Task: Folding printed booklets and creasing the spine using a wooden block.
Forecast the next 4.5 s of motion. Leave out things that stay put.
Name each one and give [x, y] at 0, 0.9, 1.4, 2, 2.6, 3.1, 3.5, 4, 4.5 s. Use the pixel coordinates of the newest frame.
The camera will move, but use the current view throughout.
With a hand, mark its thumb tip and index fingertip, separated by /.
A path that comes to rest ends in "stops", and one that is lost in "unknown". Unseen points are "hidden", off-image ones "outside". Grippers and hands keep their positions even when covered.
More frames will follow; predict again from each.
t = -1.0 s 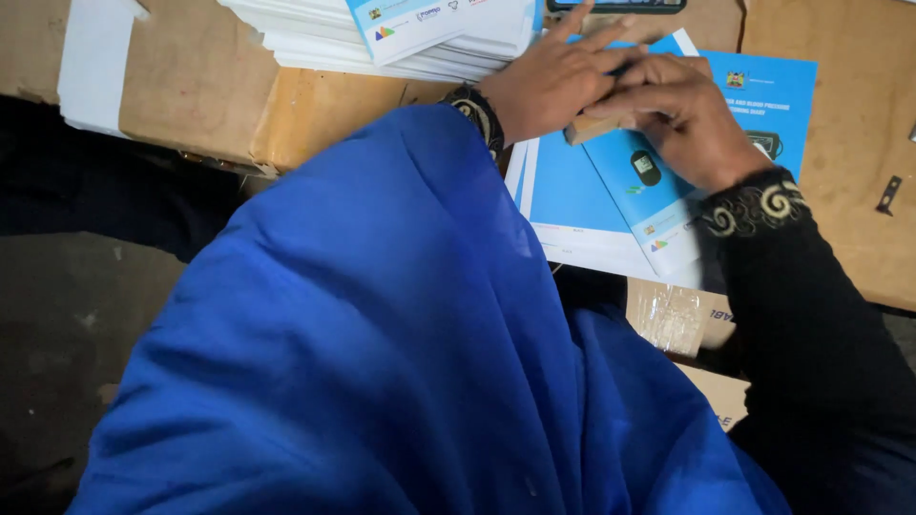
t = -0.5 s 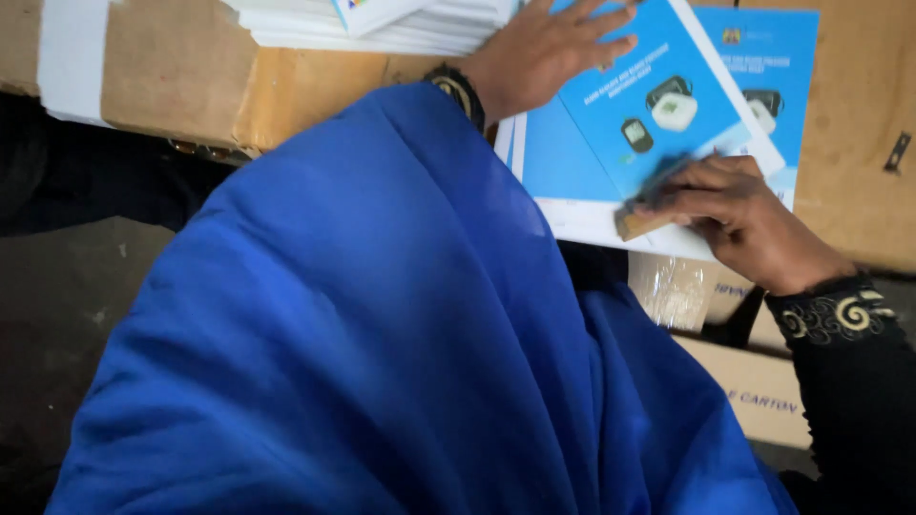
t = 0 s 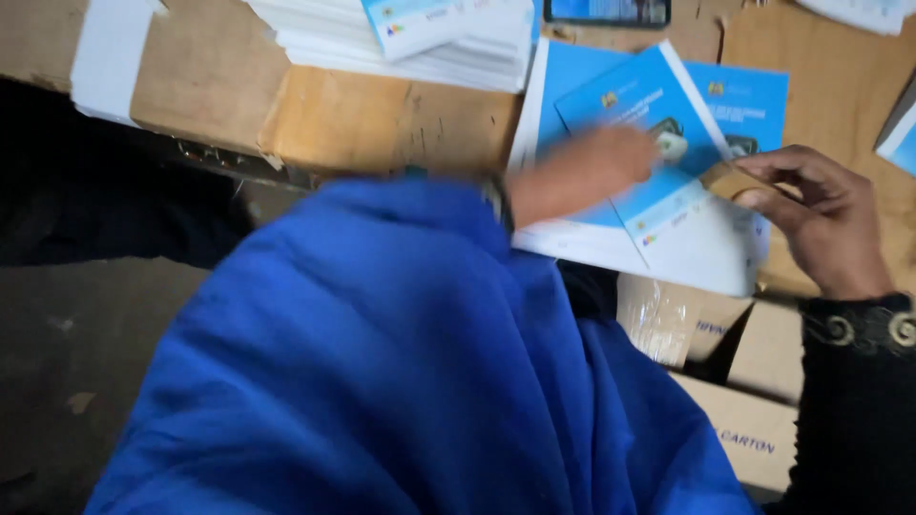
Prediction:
wooden block: [739, 183] [795, 70] [811, 184] stops
folded blue booklet: [651, 154] [651, 145] [669, 152] outside hidden hidden hidden hidden outside
unfolded blue booklet sheets: [647, 169] [647, 169] [647, 169] [647, 169] [654, 148] [653, 149] [649, 149] [654, 150] [667, 165]
left hand: [640, 169]/[644, 175] [580, 211]/[617, 194] [660, 179]/[639, 147] [613, 148]/[621, 92] [508, 170]/[530, 132] [505, 173]/[505, 133] [526, 195]/[531, 174] [525, 191]/[529, 169] [580, 163]/[597, 182]
right hand: [739, 198]/[746, 167] [789, 71]/[807, 52] [700, 180]/[703, 148] outside [619, 232]/[642, 185] [547, 240]/[573, 186] [516, 245]/[556, 183] [530, 235]/[552, 187] [668, 245]/[683, 210]

